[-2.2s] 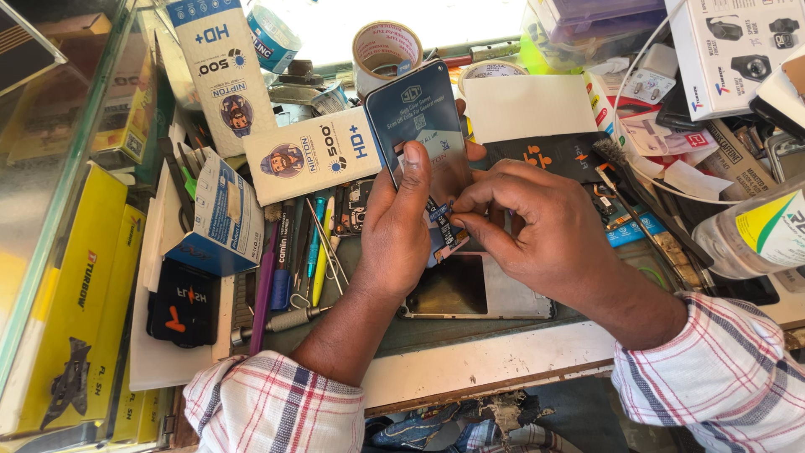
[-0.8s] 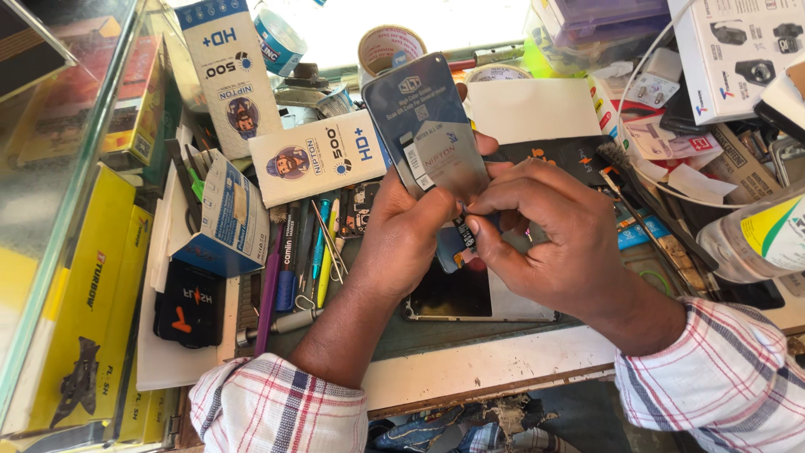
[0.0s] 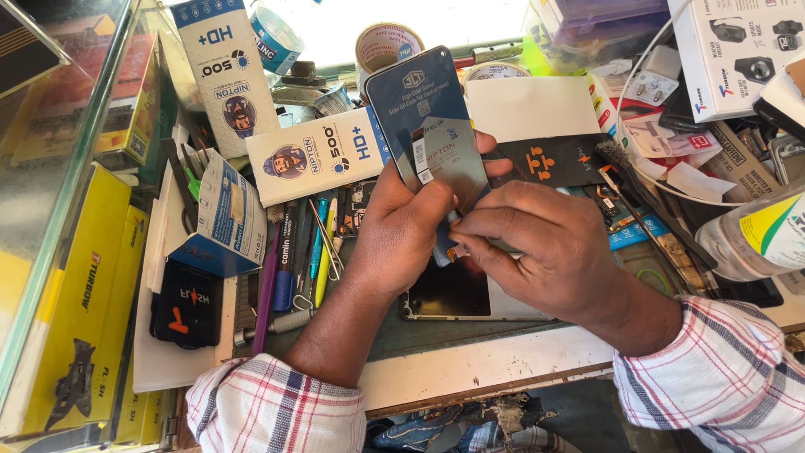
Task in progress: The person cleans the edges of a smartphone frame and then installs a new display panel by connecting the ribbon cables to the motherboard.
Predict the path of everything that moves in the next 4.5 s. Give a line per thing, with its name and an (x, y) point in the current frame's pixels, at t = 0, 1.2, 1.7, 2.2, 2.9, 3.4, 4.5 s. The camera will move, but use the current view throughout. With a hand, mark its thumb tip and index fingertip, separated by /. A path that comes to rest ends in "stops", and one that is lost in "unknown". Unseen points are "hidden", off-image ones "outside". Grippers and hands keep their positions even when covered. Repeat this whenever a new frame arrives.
smartphone display panel with ribbon cable: (430, 136) (438, 162) (458, 171) (466, 175) (505, 122) (585, 85) (672, 86)
smartphone frame with motherboard and battery: (479, 291) (479, 291) (479, 291) (479, 291) (479, 291) (479, 291) (479, 252)
left hand: (444, 187)/(480, 139) (451, 160)/(476, 114) (450, 158)/(463, 151) (451, 159)/(454, 147) (436, 174)/(413, 66) (421, 327)/(418, 217) (450, 283)/(444, 186)
right hand: (458, 242)/(462, 227) (523, 197)/(501, 178) (503, 209)/(499, 199) (522, 209)/(494, 194) (516, 212)/(537, 134) (561, 163)/(606, 79) (689, 141)/(682, 67)

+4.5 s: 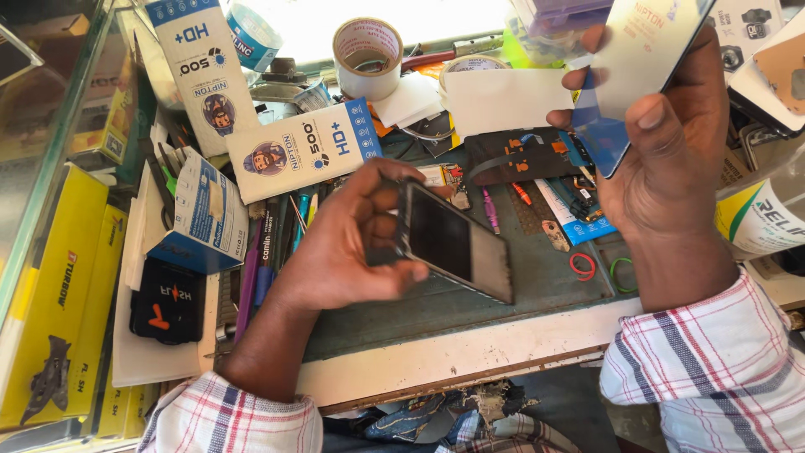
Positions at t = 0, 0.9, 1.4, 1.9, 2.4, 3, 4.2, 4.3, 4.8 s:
smartphone display panel with ribbon cable: (635, 69) (645, 72) (640, 72) (581, 92) (542, 122) (428, 170) (400, 200) (401, 200) (374, 186)
smartphone frame with motherboard and battery: (455, 243) (348, 172) (339, 172) (344, 179) (345, 181) (389, 200) (395, 223) (395, 223) (372, 206)
left hand: (425, 274)/(419, 177) (277, 197)/(278, 108) (264, 194)/(266, 105) (274, 202)/(277, 109) (278, 198)/(280, 111) (347, 218)/(329, 127) (371, 224)/(351, 125) (372, 224)/(350, 126) (305, 173)/(313, 117)
right hand: (651, 124)/(648, 50) (652, 159)/(648, 31) (632, 178)/(638, 29) (578, 210)/(612, 31) (570, 234)/(582, 43) (466, 256)/(449, 141) (442, 291)/(419, 182) (443, 292)/(417, 183) (455, 313)/(416, 190)

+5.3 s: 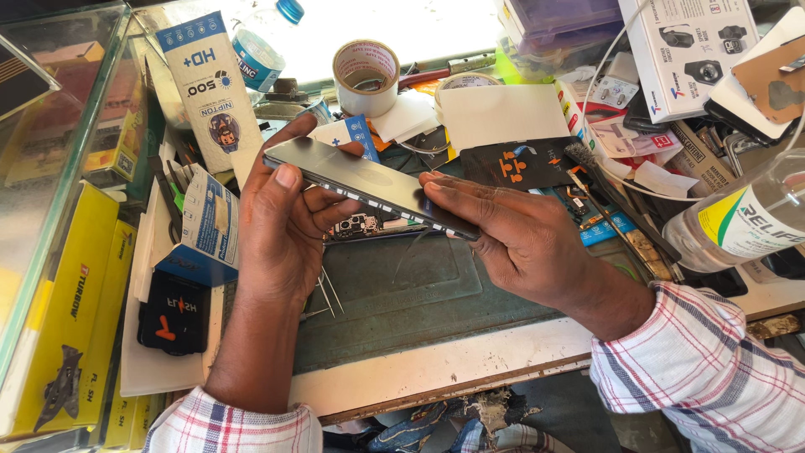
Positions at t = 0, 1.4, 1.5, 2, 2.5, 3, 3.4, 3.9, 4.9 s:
smartphone frame with motherboard and battery: (369, 198) (397, 183) (398, 185) (380, 185) (392, 180) (399, 185) (409, 194) (405, 190) (432, 217)
left hand: (289, 164)/(308, 122) (419, 233)/(370, 119) (417, 232)/(376, 127) (402, 216)/(370, 138) (424, 187)/(299, 106) (417, 219)/(316, 111) (421, 235)/(324, 111) (420, 234)/(390, 143) (460, 279)/(436, 172)
right hand: (455, 229)/(431, 184) (486, 179)/(450, 146) (485, 179)/(448, 149) (468, 236)/(452, 148) (456, 247)/(424, 173) (455, 264)/(431, 186) (464, 267)/(440, 177) (483, 248)/(489, 137) (453, 257)/(436, 234)

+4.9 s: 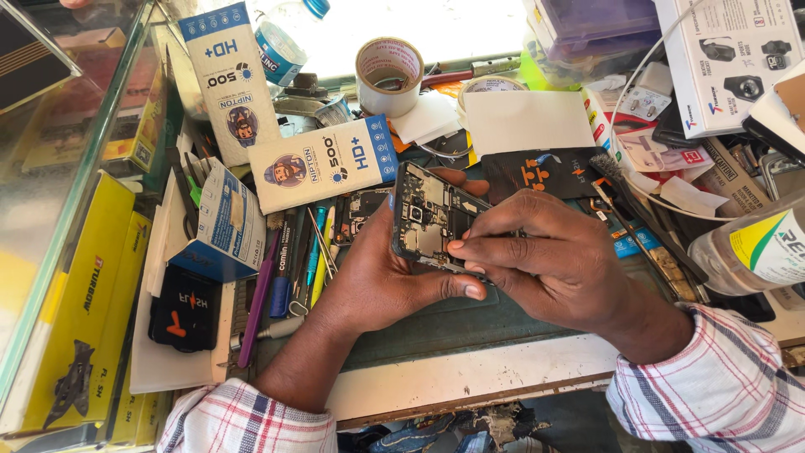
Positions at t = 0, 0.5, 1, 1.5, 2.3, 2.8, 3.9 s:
left hand: (480, 292)/(459, 179) (482, 298)/(463, 184) (482, 297)/(461, 184) (481, 299)/(461, 181) (487, 308)/(472, 188) (486, 304)/(468, 186) (482, 299)/(466, 195)
right hand: (473, 268)/(458, 245) (472, 272)/(463, 248) (472, 272)/(458, 245) (474, 271)/(468, 250) (481, 272)/(471, 251) (477, 273)/(469, 252) (484, 290)/(459, 250)

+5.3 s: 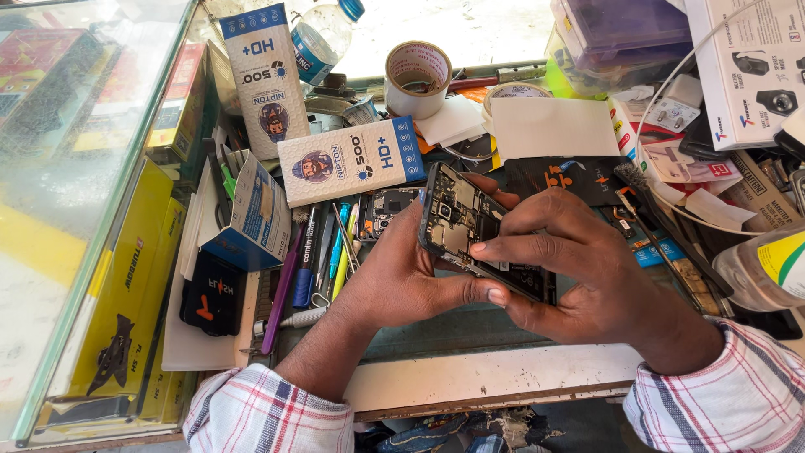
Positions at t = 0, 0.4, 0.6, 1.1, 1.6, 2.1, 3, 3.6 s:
smartphone frame with motherboard and battery: (485, 234) (486, 235) (488, 234) (487, 231) (485, 235) (483, 237) (482, 250) (481, 202)
left hand: (499, 295)/(491, 185) (504, 306)/(493, 197) (500, 304)/(490, 202) (498, 299)/(492, 188) (502, 305)/(495, 199) (492, 291)/(488, 182) (476, 311)/(482, 197) (452, 211)/(461, 194)
right hand: (494, 298)/(484, 250) (489, 304)/(486, 256) (492, 304)/(488, 253) (492, 302)/(485, 251) (486, 304)/(483, 256) (520, 296)/(506, 224) (521, 303)/(476, 195) (499, 262)/(498, 186)

